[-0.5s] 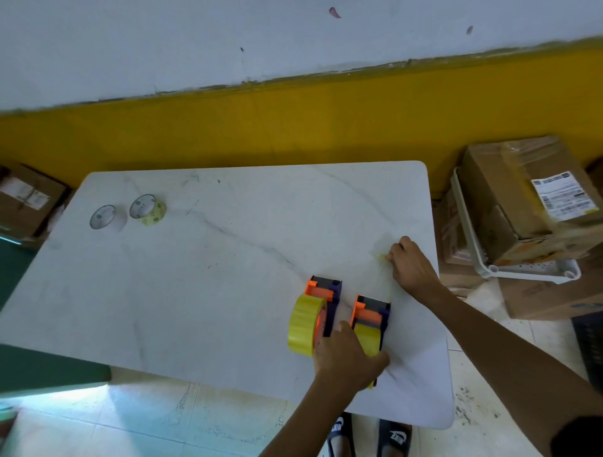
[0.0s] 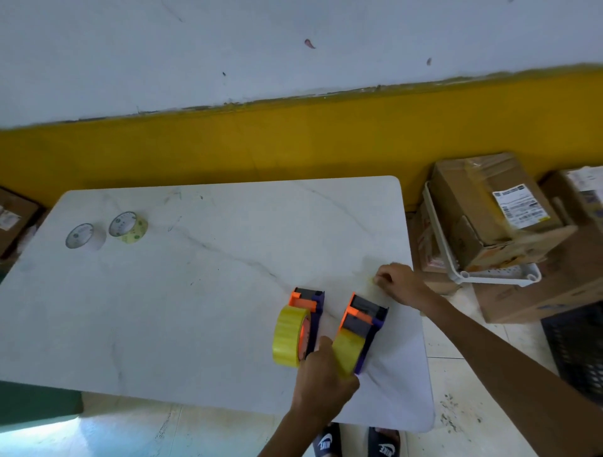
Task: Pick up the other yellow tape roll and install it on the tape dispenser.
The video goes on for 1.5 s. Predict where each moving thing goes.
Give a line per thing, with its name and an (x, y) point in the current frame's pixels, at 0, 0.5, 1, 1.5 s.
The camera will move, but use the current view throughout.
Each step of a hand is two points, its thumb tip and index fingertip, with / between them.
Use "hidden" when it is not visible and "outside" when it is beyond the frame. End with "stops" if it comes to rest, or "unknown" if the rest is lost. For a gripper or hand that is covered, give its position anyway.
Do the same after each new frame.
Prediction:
orange and blue tape dispenser with yellow roll: (356, 335) (356, 322) (354, 330) (354, 330)
left hand: (350, 374)/(336, 353) (361, 363)/(337, 342) (371, 330)/(342, 332) (366, 334)/(348, 347)
right hand: (378, 279)/(385, 287) (359, 299)/(348, 301) (387, 322)/(353, 326) (392, 360)/(374, 386)

